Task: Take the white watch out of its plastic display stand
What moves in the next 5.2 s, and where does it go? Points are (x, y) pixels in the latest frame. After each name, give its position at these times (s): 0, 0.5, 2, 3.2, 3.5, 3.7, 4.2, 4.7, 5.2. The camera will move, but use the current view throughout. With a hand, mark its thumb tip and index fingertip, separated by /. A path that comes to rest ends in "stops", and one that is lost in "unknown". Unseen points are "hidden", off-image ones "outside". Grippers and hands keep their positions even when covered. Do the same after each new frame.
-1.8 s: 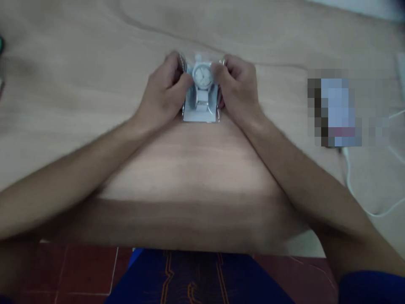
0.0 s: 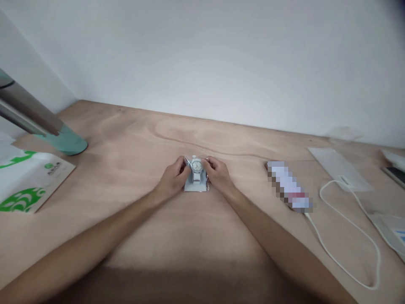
white wristwatch: (197, 168) (196, 169) (199, 161) (202, 159) (202, 159) (202, 159) (193, 161) (192, 163) (194, 166)
clear plastic display stand: (196, 177) (196, 178) (197, 170) (193, 175) (196, 177) (196, 175) (193, 169) (191, 170) (191, 172)
left hand: (191, 166)/(188, 170) (191, 166)/(188, 169) (197, 173)/(191, 157) (199, 168)/(194, 166) (196, 170)/(185, 156) (199, 176)/(190, 161) (188, 177)/(188, 163) (187, 177)/(186, 164) (188, 179)/(190, 166)
right hand: (201, 160)/(200, 165) (201, 160)/(201, 167) (207, 155)/(203, 160) (200, 160)/(200, 157) (202, 156)/(202, 161) (204, 155)/(204, 162) (201, 160)/(206, 160) (198, 164)/(196, 163) (195, 167)/(194, 171)

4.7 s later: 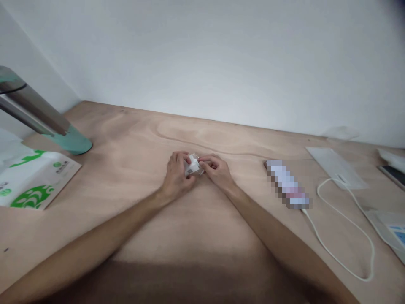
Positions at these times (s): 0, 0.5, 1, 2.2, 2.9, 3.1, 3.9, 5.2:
white wristwatch: (194, 161) (196, 164) (198, 166) (207, 163) (204, 167) stops
clear plastic display stand: (194, 168) (194, 170) (195, 172) (194, 192) stops
left hand: (190, 175)/(189, 162) (190, 176)/(192, 164) (193, 177)/(195, 166) (203, 178)/(199, 170) (205, 181)/(201, 176) (205, 180)/(201, 176) (207, 183)/(199, 174) (203, 181)/(197, 177)
right hand: (200, 162)/(198, 161) (198, 165)/(196, 169) (199, 169)/(197, 170) (210, 156)/(206, 151) (205, 158)/(200, 158) stops

